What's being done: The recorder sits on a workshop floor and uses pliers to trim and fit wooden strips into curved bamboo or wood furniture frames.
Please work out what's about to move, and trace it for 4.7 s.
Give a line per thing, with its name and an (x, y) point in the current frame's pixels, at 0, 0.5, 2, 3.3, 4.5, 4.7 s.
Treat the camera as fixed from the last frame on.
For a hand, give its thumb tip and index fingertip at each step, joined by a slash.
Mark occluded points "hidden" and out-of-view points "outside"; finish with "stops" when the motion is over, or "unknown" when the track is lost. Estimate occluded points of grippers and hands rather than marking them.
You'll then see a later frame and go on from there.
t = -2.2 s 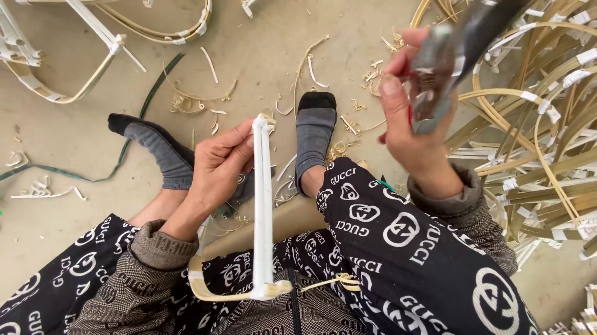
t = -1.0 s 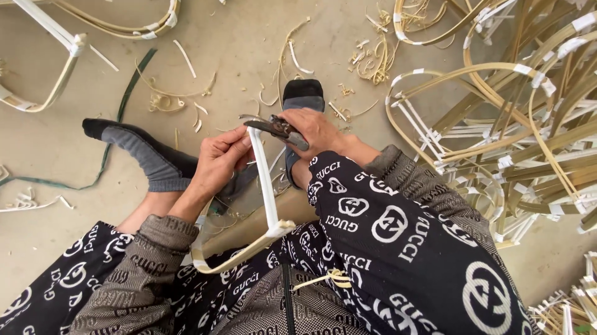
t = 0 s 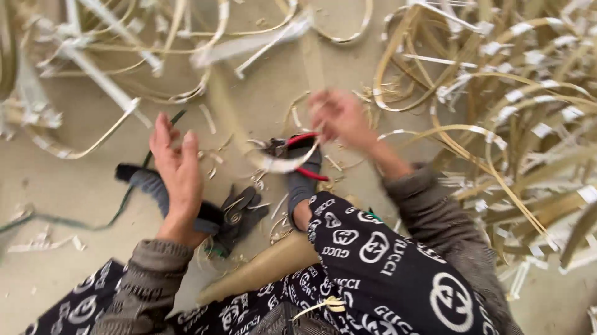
red-handled pruning shears: (285, 152) (285, 152) (285, 152) (351, 139) (316, 130) (316, 132)
U-shaped bamboo frame with white crossbar: hidden (48, 81) (194, 161) (242, 268) (239, 178) (285, 205)
left hand: (187, 139)/(161, 116) (65, 121)/(62, 111) (133, 182)/(122, 158) (249, 182)/(255, 171) (184, 177)/(172, 141) (245, 237)/(258, 196)
right hand: (318, 109)/(313, 102) (318, 94)/(310, 87) (269, 167)/(257, 157) (331, 142)/(328, 127) (304, 172)/(290, 146) (303, 169)/(291, 143)

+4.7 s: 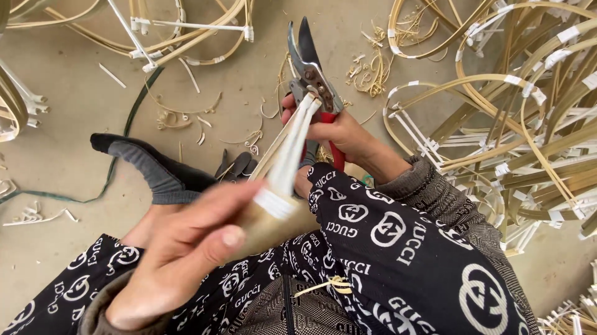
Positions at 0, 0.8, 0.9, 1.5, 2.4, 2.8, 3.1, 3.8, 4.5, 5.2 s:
red-handled pruning shears: (315, 88) (374, 94) (293, 145) (292, 153) (282, 120) stops
U-shaped bamboo frame with white crossbar: (280, 177) (255, 251) (259, 252) (246, 261) (210, 97) hidden hidden hidden hidden hidden
U-shaped bamboo frame with white crossbar: hidden hidden hidden hidden hidden hidden hidden (199, 12) (207, 34) (207, 91)
left hand: (232, 217)/(244, 170) (248, 159)/(253, 141) (249, 163)/(254, 145) (251, 166)/(258, 151) (137, 97)/(120, 67) (215, 60)/(192, 25) (273, 49)/outside (115, 120)/(127, 77) (162, 85)/(157, 40) (194, 96)/(179, 45)
right hand: (300, 134)/(286, 104) (332, 123)/(334, 89) (312, 141)/(298, 109) (302, 165)/(293, 135) (287, 130)/(281, 114) unknown

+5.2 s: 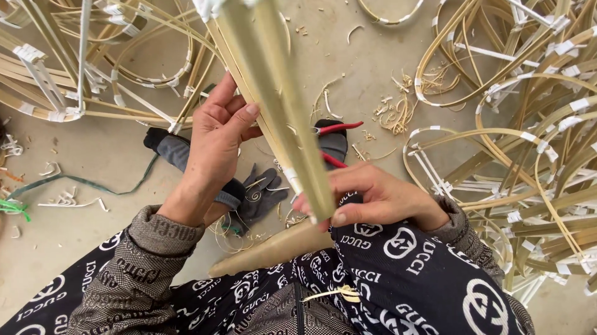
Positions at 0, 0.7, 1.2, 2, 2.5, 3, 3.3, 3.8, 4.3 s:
red-handled pruning shears: (325, 141) (325, 141) (325, 141) (313, 144) (411, 105) (309, 157) (307, 163) (310, 146) (322, 111)
U-shaped bamboo frame with white crossbar: (271, 102) (258, 181) (289, 136) (202, 221) (262, 250) (264, 244) (258, 253) (252, 231) (227, 93)
left hand: (255, 105)/(250, 63) (294, 167)/(305, 147) (244, 142)/(248, 116) (247, 153)/(254, 130) (267, 161)/(273, 141) (266, 163)/(272, 142) (266, 168)/(274, 147) (267, 157)/(276, 144) (165, 107)/(152, 80)
right hand: (334, 219)/(316, 212) (306, 126)/(300, 128) (340, 104)/(337, 103) (322, 166)/(323, 130) (358, 132)/(365, 108) (324, 174)/(308, 131) (317, 174)/(303, 131) (303, 152)/(311, 143) (299, 169)/(291, 131)

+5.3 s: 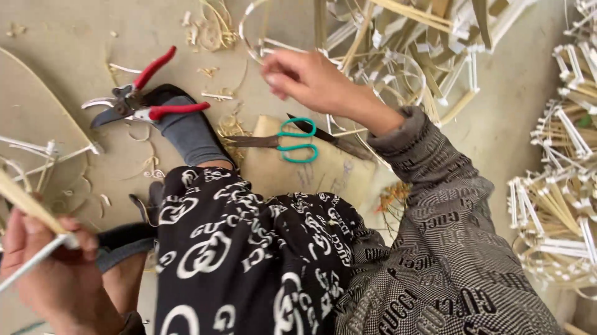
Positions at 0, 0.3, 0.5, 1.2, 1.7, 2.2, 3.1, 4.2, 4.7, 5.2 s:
U-shaped bamboo frame with white crossbar: (28, 219) (33, 207) outside outside outside (116, 231) (115, 208) (102, 239) (131, 239) (124, 287)
wooden-handled knife: (331, 140) (310, 122) (337, 137) (137, 279) (95, 309) (68, 316) (87, 313) (80, 301) (107, 294) (152, 279)
left hand: (38, 217)/(46, 201) (18, 207)/(33, 183) (0, 210)/(28, 195) outside outside (6, 308)/(37, 277) (9, 298)/(40, 265) outside/(13, 293) (36, 333)/(57, 305) outside/(97, 328)
right hand: (270, 80)/(267, 75) (314, 120)/(310, 107) (320, 117)/(316, 107) (87, 219)/(43, 199) (43, 283)/(41, 272) (53, 273)/(29, 242) (33, 302)/(16, 266) (19, 276)/outside (48, 298)/(7, 267) (75, 281)/(47, 291)

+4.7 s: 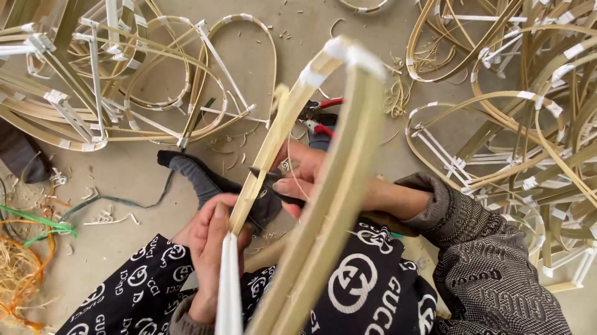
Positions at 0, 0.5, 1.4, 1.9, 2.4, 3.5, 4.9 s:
U-shaped bamboo frame with white crossbar: (298, 195) (258, 223) (252, 242) (251, 245) (208, 220) (186, 182) (236, 242)
wooden-handled knife: (336, 207) (358, 217) hidden hidden (291, 176) (352, 183) (355, 207)
left hand: (218, 209)/(235, 202) (204, 248)/(225, 237) (237, 241)/(253, 221) (230, 255)/(245, 233) (239, 207)/(255, 186) (250, 178)/(251, 146) (252, 199)/(261, 178)
right hand: (275, 190)/(261, 161) (284, 193)/(266, 188) (281, 198)/(261, 188) (277, 200)/(258, 185) (279, 184)/(259, 147) (298, 146)/(287, 146) (280, 191)/(259, 164)

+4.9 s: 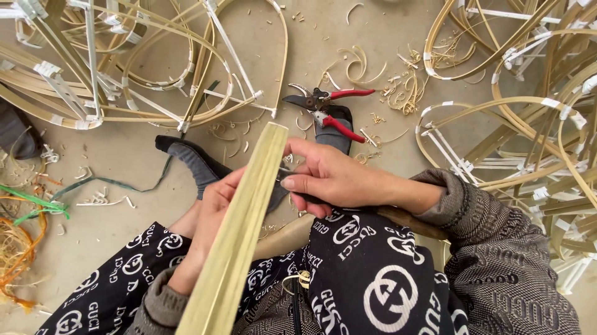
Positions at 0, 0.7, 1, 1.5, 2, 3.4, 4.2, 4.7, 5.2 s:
U-shaped bamboo frame with white crossbar: (238, 233) (245, 228) (233, 221) (253, 224) (233, 228) (228, 237) (163, 166) (190, 171) (215, 169)
wooden-handled knife: (364, 205) (368, 203) (365, 197) (368, 198) (368, 202) (365, 207) (369, 198) stops
left hand: (256, 189)/(265, 168) (253, 183)/(265, 163) (254, 173)/(262, 158) (250, 169)/(263, 153) (247, 192)/(262, 180) (219, 242)/(264, 212) (260, 160)/(268, 151) (263, 174)/(261, 147) (265, 167)/(278, 157)
right hand: (286, 184)/(265, 154) (286, 177)/(264, 160) (280, 175)/(261, 143) (280, 174)/(258, 146) (284, 177)/(264, 153) (283, 183)/(258, 165) (286, 167)/(263, 141) (300, 154)/(282, 143) (288, 167)/(272, 149)

